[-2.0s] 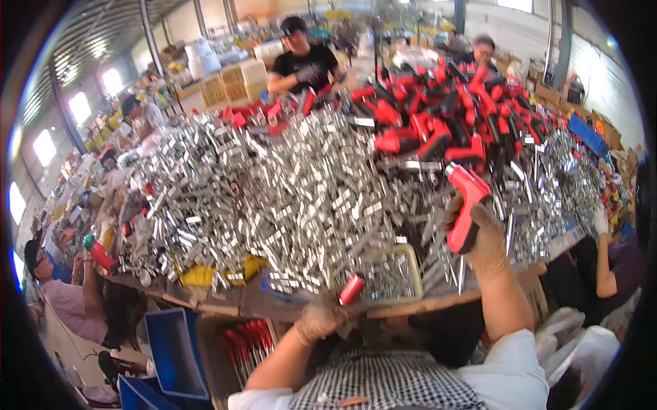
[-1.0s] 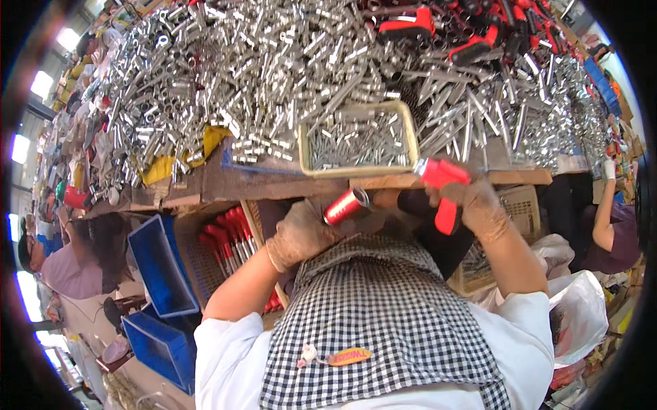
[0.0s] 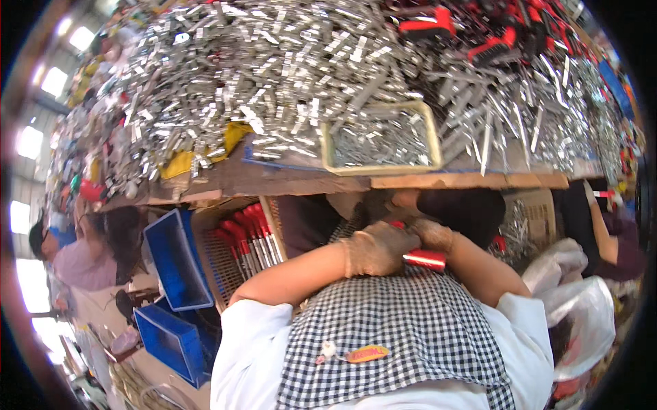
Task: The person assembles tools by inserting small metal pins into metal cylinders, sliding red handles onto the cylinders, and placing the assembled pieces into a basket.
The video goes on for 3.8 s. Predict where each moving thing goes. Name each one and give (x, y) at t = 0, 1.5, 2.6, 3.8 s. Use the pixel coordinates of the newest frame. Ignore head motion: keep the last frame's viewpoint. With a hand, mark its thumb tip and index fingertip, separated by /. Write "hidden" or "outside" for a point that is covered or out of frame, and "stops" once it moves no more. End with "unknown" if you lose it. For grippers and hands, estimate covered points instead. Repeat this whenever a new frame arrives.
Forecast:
red and black pistol-grip handle: (400, 225) (469, 209) (446, 216) (446, 208)
metal cylinder with red sleeve: (423, 259) (365, 200) (382, 250) (387, 240)
left hand: (403, 263)/(408, 249) (367, 215)/(362, 196) (369, 275)/(368, 259) (369, 259)/(367, 246)
right hand: (406, 249)/(395, 238) (465, 230)/(450, 186) (433, 249)/(418, 240) (428, 237)/(415, 228)

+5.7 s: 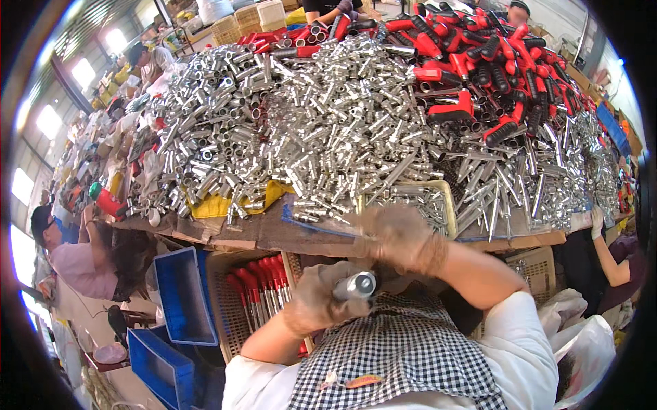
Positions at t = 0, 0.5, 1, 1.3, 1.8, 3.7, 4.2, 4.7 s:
metal cylinder with red sleeve: (352, 288) (350, 280) (389, 289) (394, 284) (411, 278) hidden hidden hidden
small metal pin: hidden (370, 224) (397, 283) (401, 278) (422, 271) hidden hidden hidden
left hand: (375, 307)/(365, 277) (360, 280)/(361, 260) (405, 293)/(408, 264) (406, 291)/(404, 270) (427, 289)/(420, 282) (407, 295)/(414, 279) (400, 293)/(408, 277) (381, 293)/(397, 265)
right hand: (366, 239)/(350, 217) (370, 220)/(359, 202) (400, 287)/(391, 276) (429, 281)/(424, 249) (500, 202)/(499, 195) (405, 286)/(402, 273) (409, 286)/(401, 271) (406, 292)/(396, 258)

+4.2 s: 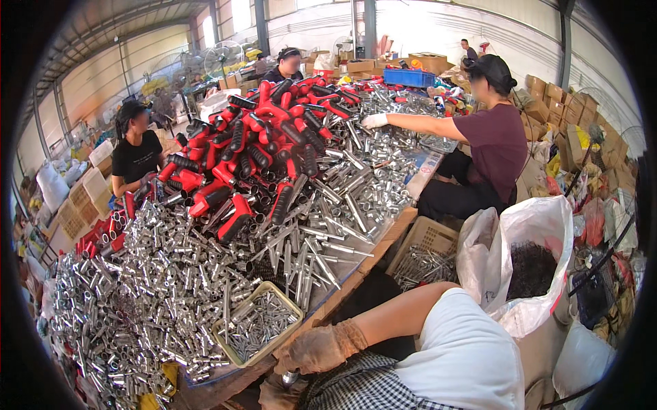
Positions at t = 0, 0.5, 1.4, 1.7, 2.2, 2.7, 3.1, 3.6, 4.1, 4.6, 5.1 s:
silver metal sleeve: (289, 377) (288, 376) (295, 369) (297, 367) hidden hidden hidden hidden outside outside hidden
left hand: (304, 379)/(299, 365) (298, 387)/(290, 360) (306, 376)/(293, 362) (312, 374)/(299, 360) (304, 379)/(300, 366) (290, 361)/(283, 349) (289, 371)/(289, 361) (278, 378)/(273, 369) outside outside (306, 401)/(306, 393)
right hand: (301, 373)/(285, 368) (303, 378)/(273, 362) (300, 374)/(274, 371) (301, 374)/(300, 356) (286, 361)/(270, 349) (298, 365)/(271, 338) (295, 366)/(276, 352) (297, 385)/(277, 371) outside outside outside

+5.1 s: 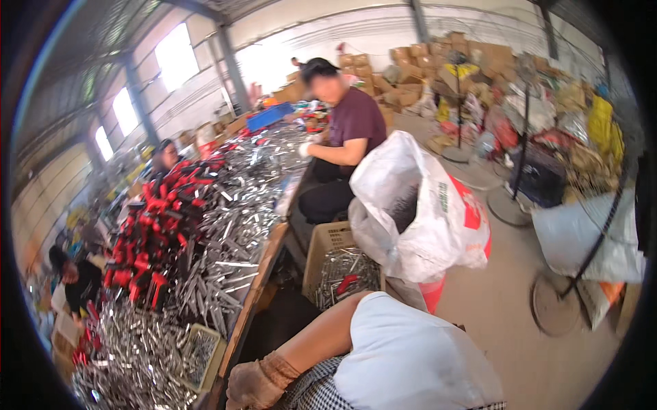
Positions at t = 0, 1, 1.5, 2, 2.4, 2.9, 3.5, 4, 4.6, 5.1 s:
silver metal sleeve: hidden hidden hidden (240, 386) (240, 386) (237, 385) outside outside outside outside
left hand: (257, 403)/(253, 397) (265, 397)/(269, 400) (253, 387)/(258, 388) (258, 400)/(255, 399) (259, 397)/(257, 396) (245, 393)/(245, 390) outside outside outside outside
right hand: outside (247, 392)/(233, 380) (254, 387)/(244, 380) (244, 396)/(240, 388) (240, 395)/(236, 387) (238, 390)/(229, 382) (205, 320)/(199, 308) (210, 325)/(202, 313) stops

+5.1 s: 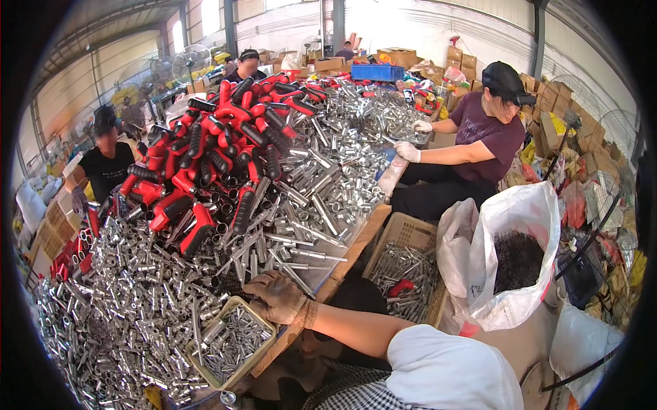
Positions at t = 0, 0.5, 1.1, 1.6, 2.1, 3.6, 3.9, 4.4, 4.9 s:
left hand: (249, 401)/(224, 406) (247, 401)/(228, 404) (229, 406)/(235, 394) (258, 402)/(224, 401) stops

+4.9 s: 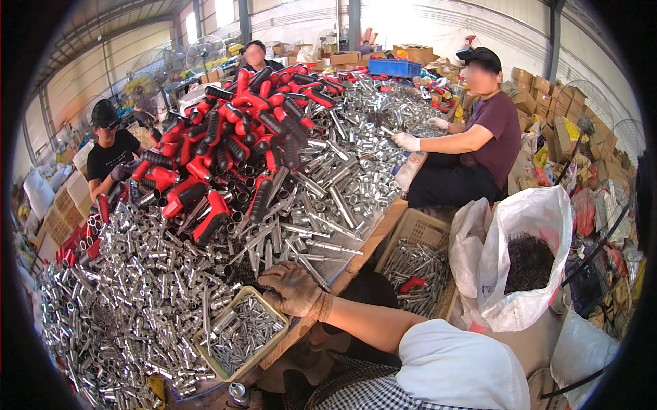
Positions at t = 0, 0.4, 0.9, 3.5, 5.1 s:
silver metal sleeve: (237, 391) (235, 391) (231, 390) hidden (255, 372)
left hand: (262, 394)/(233, 393) (257, 396)/(234, 397) (250, 394)/(228, 397) (238, 396)/(227, 391) (267, 381)/(257, 372)
right hand: (266, 296)/(261, 281) (268, 295)/(262, 280) (264, 296)/(259, 281) (265, 294)/(266, 282) (279, 281)/(271, 273)

